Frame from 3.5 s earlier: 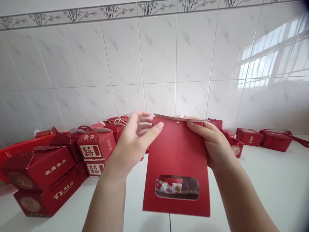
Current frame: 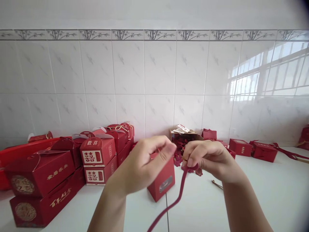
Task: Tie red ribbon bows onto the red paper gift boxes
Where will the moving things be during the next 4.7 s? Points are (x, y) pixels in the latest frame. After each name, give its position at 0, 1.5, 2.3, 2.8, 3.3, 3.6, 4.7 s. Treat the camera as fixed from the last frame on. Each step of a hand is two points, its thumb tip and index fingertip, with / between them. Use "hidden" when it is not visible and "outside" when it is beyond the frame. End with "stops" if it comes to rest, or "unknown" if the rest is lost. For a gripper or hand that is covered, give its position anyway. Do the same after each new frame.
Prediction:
red paper gift bag with window: (162, 178) (178, 156) (155, 151) (145, 150) (148, 152) (160, 156) (174, 165)
white card with wedding couple illustration: hidden hidden (217, 158) (210, 147) (206, 142) (213, 125) (178, 150)
dark red strap handle with flower end: (178, 198) (174, 164) (175, 141) (190, 175) (190, 175) (190, 175) hidden
left hand: (174, 147)/(173, 160) (159, 130)/(157, 122) (145, 125)/(138, 114) (135, 121)/(127, 113) (139, 122)/(127, 113) (156, 127)/(148, 122) (172, 133)/(169, 127)
right hand: (193, 162)/(191, 168) (192, 143)/(190, 145) (179, 138)/(175, 136) unknown

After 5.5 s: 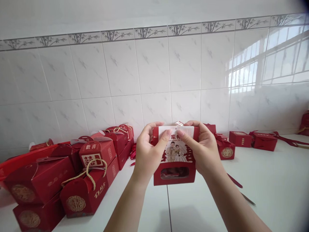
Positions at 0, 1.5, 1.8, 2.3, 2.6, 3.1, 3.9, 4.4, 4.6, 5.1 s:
red paper gift bag with window: (174, 160) (148, 146) (150, 145) (152, 149) (149, 146) (166, 152) (169, 145) (183, 143) (188, 152) (196, 147)
white card with wedding couple illustration: (176, 145) (147, 133) (151, 133) (151, 134) (147, 132) (170, 139) (174, 137) (186, 142) (185, 153) (198, 137)
dark red strap handle with flower end: hidden (182, 161) (182, 142) (181, 127) (177, 128) (186, 145) (181, 142) (180, 178) (187, 179) (186, 133)
left hand: (172, 130)/(167, 126) (139, 121)/(134, 120) (144, 121)/(141, 123) (146, 124)/(142, 125) (141, 123)/(137, 125) (165, 136)/(159, 146) (174, 141)/(178, 141) (179, 154)/(187, 150) (194, 173)/(189, 143) (178, 145)/(177, 147)
right hand: (182, 132)/(186, 127) (186, 154)/(186, 155) (191, 137)/(187, 136) (193, 125)/(193, 119) (199, 130)/(197, 126) (190, 146)/(187, 144) (189, 139)/(184, 135) (190, 148)/(196, 130) (194, 143)/(201, 143) (207, 120)/(217, 133)

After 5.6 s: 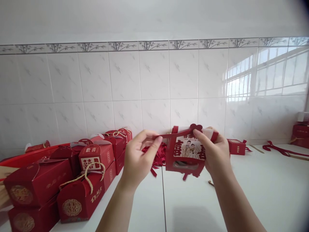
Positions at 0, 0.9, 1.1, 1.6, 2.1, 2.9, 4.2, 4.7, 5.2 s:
red paper gift bag with window: (187, 153) (185, 157) (184, 156) (187, 155) (185, 152) (183, 149) (163, 166) (202, 138) (209, 145)
white card with wedding couple illustration: (191, 146) (183, 158) (183, 157) (189, 157) (185, 151) (183, 147) (158, 150) (208, 137) (209, 141)
dark red strap handle with flower end: (178, 134) (161, 159) (162, 154) (168, 161) (170, 165) (171, 167) (148, 127) hidden hidden
left hand: (162, 138)/(161, 139) (171, 157)/(176, 155) (171, 150)/(175, 150) (174, 155)/(181, 155) (174, 165)/(183, 159) (175, 160)/(186, 161) (154, 136)/(140, 121) (148, 134)/(134, 120) (155, 156)/(147, 148)
right hand: (193, 133)/(201, 140) (182, 165)/(193, 164) (181, 165)/(193, 165) (182, 163)/(190, 163) (185, 160)/(192, 160) (185, 161)/(180, 152) (175, 155)/(169, 147) (205, 139)/(209, 137) unknown

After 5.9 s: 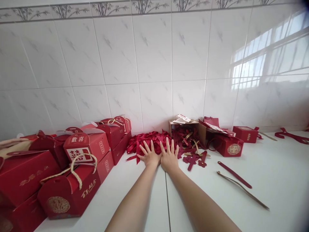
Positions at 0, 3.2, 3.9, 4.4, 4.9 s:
pile of red ribbons: (150, 142) (154, 143) (154, 136) (148, 143) (148, 143)
single red ribbon: hidden hidden hidden (166, 169) outside
left hand: (162, 150)/(150, 141) (147, 137)/(149, 134) (145, 151)/(137, 140) (139, 203)/(144, 181) (164, 226)/(172, 213)
right hand: (162, 154)/(160, 142) (154, 145)/(153, 142) (162, 151)/(168, 139) (165, 203)/(161, 192) unknown

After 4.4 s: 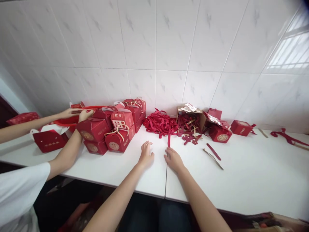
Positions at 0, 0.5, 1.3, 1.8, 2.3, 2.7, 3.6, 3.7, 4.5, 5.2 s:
single red ribbon: (169, 140) (167, 168) (166, 171) (186, 187) (225, 220) (189, 227) (188, 194) (189, 194) (181, 188) (180, 189)
red gift box with gold rope handles: (117, 140) (117, 140) (117, 140) (117, 140) (158, 172) (167, 177) stops
left hand: (152, 153)/(155, 143) (164, 162)/(169, 159) (160, 157)/(160, 149) (123, 143)/(105, 138) (154, 187)/(144, 157) (162, 193)/(155, 160) (164, 165)/(169, 160) (165, 166)/(170, 161) (167, 161)/(168, 165) (166, 166)/(172, 164)
right hand: (166, 155)/(164, 150) (160, 203)/(159, 199) (173, 202)/(173, 204) unknown

